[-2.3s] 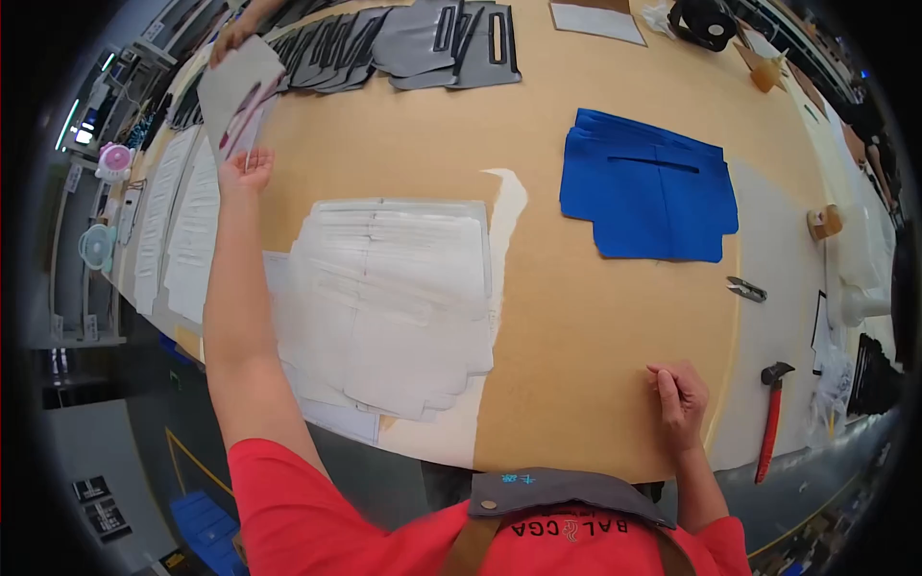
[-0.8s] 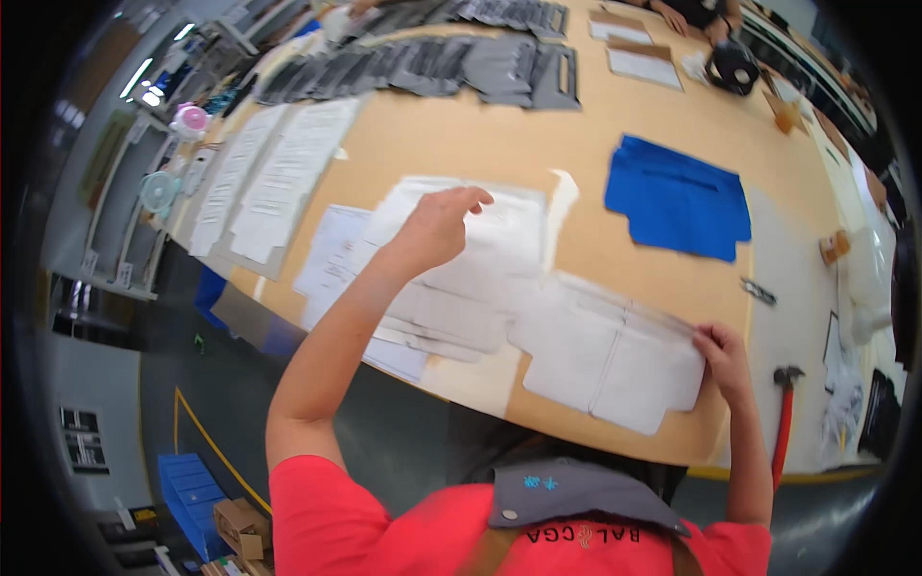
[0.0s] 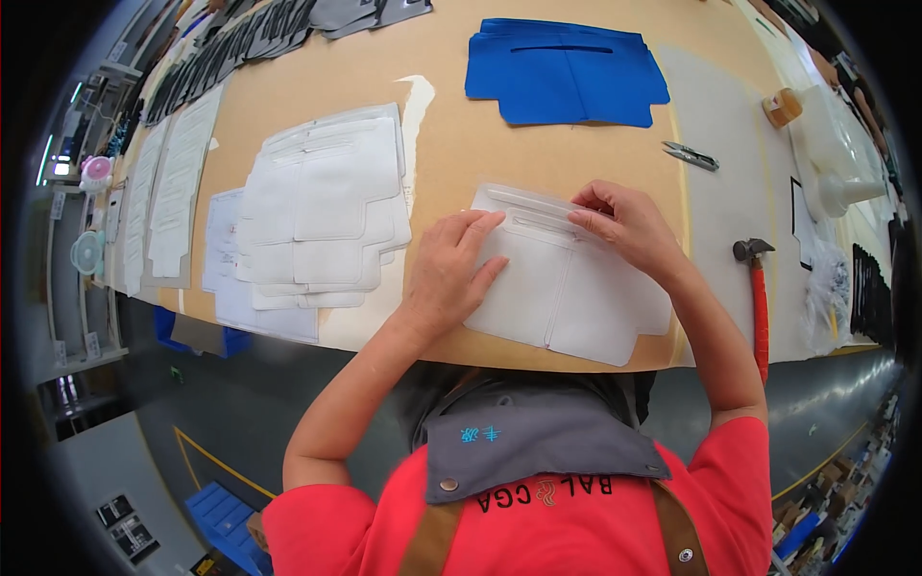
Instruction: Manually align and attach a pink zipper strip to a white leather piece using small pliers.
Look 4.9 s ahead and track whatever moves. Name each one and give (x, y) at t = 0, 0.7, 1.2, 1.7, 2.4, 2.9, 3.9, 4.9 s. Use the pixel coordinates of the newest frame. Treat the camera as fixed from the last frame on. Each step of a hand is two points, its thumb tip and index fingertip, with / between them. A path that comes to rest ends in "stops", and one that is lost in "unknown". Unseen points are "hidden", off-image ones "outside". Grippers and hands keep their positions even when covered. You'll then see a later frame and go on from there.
white leather piece with pink edge strip: (565, 281) (562, 295) (559, 295) (558, 296) (545, 283) (548, 281) (531, 282) (532, 283)
left hand: (501, 262)/(500, 218) (508, 268)/(513, 216) (512, 270)/(509, 219) (509, 267)/(505, 220) (492, 224)/(501, 192) (506, 239)/(522, 203) (521, 248)/(544, 209) (538, 261)/(562, 225)
right hand: (578, 214)/(580, 208) (537, 213)/(533, 205) (546, 232)/(525, 208) (521, 228)/(498, 197) (550, 219)/(515, 202) (562, 223)/(544, 207) (580, 241)/(560, 221) (603, 257)/(578, 236)

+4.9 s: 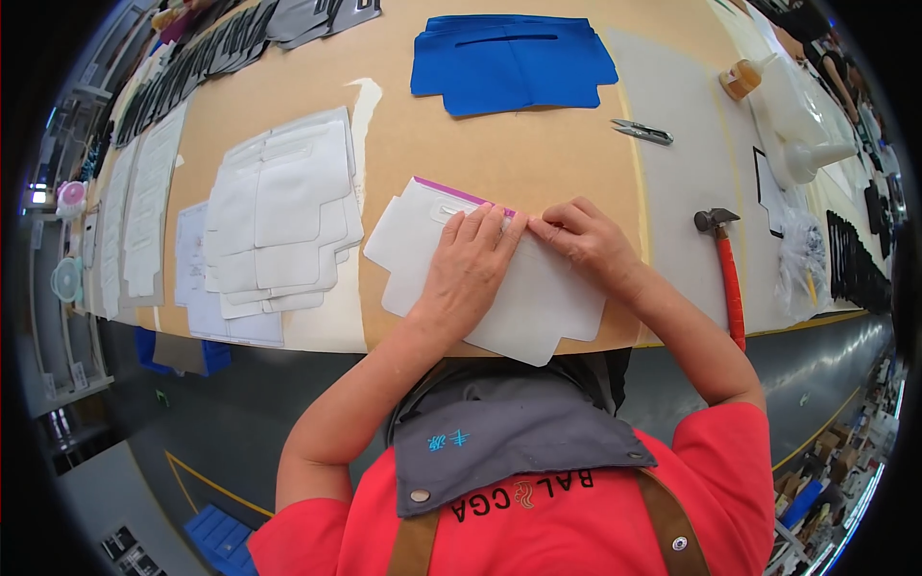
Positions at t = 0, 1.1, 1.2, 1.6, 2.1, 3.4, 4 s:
white leather piece with pink edge strip: (490, 274) (486, 271) (485, 271) (496, 284) (511, 252) (515, 259) (519, 251)
left hand: (492, 250)/(514, 213) (537, 271)/(562, 234) (539, 274)/(568, 237) (509, 254)/(544, 224) (476, 226)/(472, 224) (453, 226)/(463, 237) (472, 228)/(477, 237)
right hand: (560, 241)/(532, 222) (600, 266)/(582, 244) (603, 265)/(582, 246) (617, 246)/(600, 236) (498, 259)/(515, 245) (491, 296)/(507, 275) (720, 266)/(732, 249)

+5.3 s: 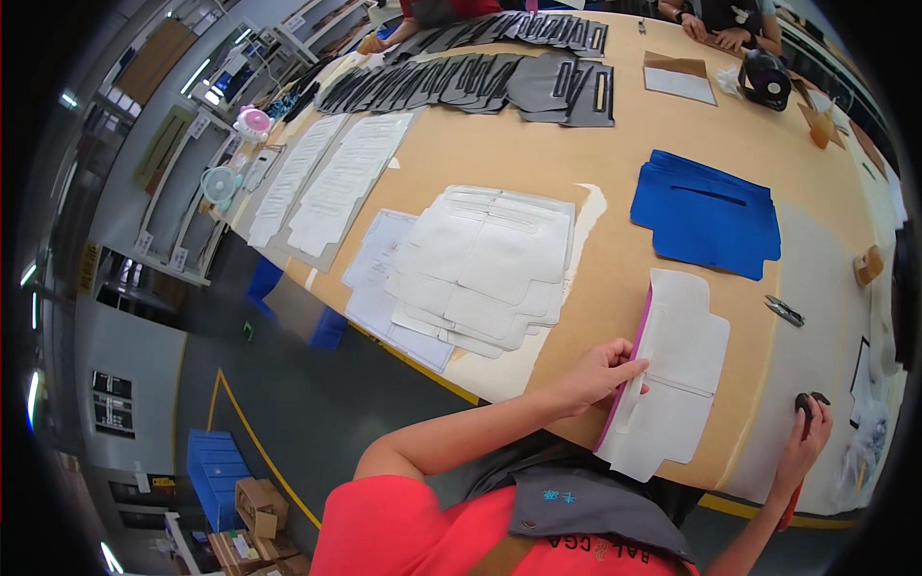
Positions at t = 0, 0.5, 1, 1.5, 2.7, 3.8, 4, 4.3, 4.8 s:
white leather piece with pink edge strip: (673, 377) (665, 394) (699, 298) (699, 300) (664, 378) (657, 381) (655, 380) (660, 365) (663, 364)
small metal thread snips: (784, 310) (784, 310) (784, 310) (784, 310) (784, 310) (691, 350) (692, 352) (681, 371) (664, 377)
left hand: (647, 360)/(643, 364) (653, 355)/(651, 359) (657, 354)/(656, 324) (647, 367)/(652, 336) (636, 361)/(634, 364) (628, 357)/(633, 362) (625, 356)/(630, 362) (627, 353)/(631, 361) (632, 355)/(632, 361)
right hand: (804, 415)/(812, 401) (464, 268)/(400, 240) (309, 204)/(275, 184) (283, 217)/(260, 191) (781, 370)/(785, 356) (675, 349)/(669, 371) (675, 352)/(662, 366) (674, 390)/(684, 358) (667, 400)/(669, 367)

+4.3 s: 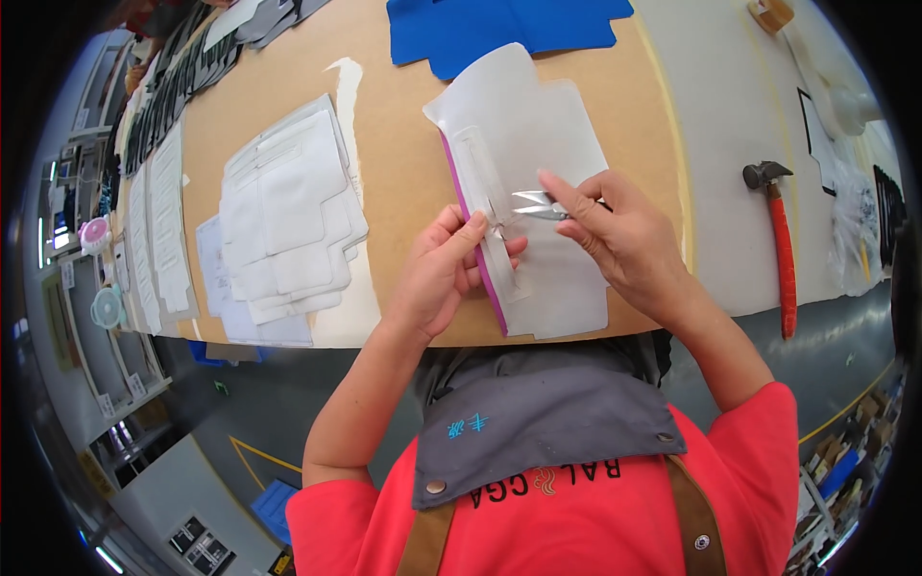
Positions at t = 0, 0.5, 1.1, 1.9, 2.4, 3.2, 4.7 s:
white leather piece with pink edge strip: (530, 202) (531, 200) (529, 201) (531, 212) (530, 199) (526, 201) (560, 251)
small metal thread snips: (547, 206) (528, 223) (522, 223) (557, 163) (557, 175) (660, 127) (683, 127)
left hand: (476, 211)/(492, 215) (481, 210)/(491, 215) (484, 209)/(494, 209) (476, 210)/(491, 216) (453, 190)/(469, 197) (438, 161)/(449, 168) (477, 228)/(469, 197)
right hand: (560, 228)/(551, 182) (560, 241)/(534, 205) (557, 237)/(540, 205) (531, 160)/(548, 195) (525, 171)/(552, 200) (632, 111)/(625, 113) (650, 193)/(642, 183)

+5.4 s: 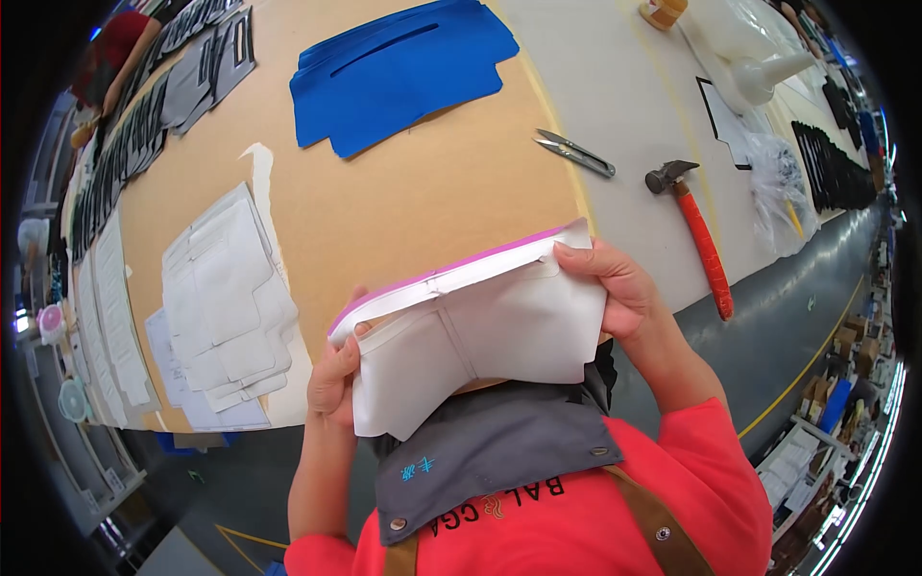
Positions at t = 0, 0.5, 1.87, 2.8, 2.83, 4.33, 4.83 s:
white leather piece with pink edge strip: (468, 331) (480, 360) (480, 313) (486, 316) (488, 315) (480, 322) (471, 329)
left hand: (350, 343)/(365, 290) (307, 388)/(348, 303) (404, 288)/(393, 290) (403, 297)/(377, 270) (403, 296)/(377, 267) (424, 313)/(387, 259) (416, 311)/(380, 259)
right hand: (563, 245)/(534, 240) (574, 265)/(547, 259) (533, 262)/(531, 253) (452, 254)/(449, 228) (442, 259)/(438, 233) (425, 297)/(440, 292) (421, 298)/(432, 302)

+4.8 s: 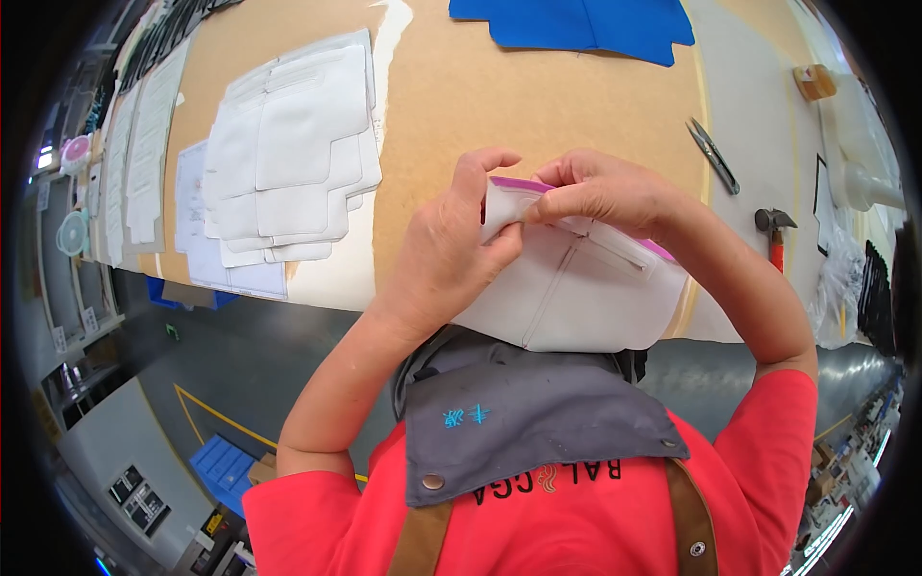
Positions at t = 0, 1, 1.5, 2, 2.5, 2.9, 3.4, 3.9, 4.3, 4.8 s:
white leather piece with pink edge strip: (565, 271) (567, 269) (568, 268) (561, 265) (565, 264) (566, 268) (582, 280) (578, 284) stops
small metal thread snips: (713, 156) (713, 156) (713, 156) (713, 156) (709, 148) (712, 147) (563, 263) stops
left hand: (514, 229)/(499, 160) (503, 222)/(499, 212) (498, 214)/(496, 211) (492, 201)/(485, 199) (489, 189)/(474, 168) (497, 215)/(483, 174) (516, 233)/(515, 211) (523, 244)/(522, 222) (527, 247)/(524, 228) (526, 250)/(522, 232)
right hand: (528, 217)/(530, 227) (527, 209)/(527, 221) (528, 209)/(530, 218) (530, 196)/(526, 173) (701, 151)/(709, 125) (712, 161)/(702, 155) (589, 273)/(557, 266) (590, 279)/(558, 268) stops

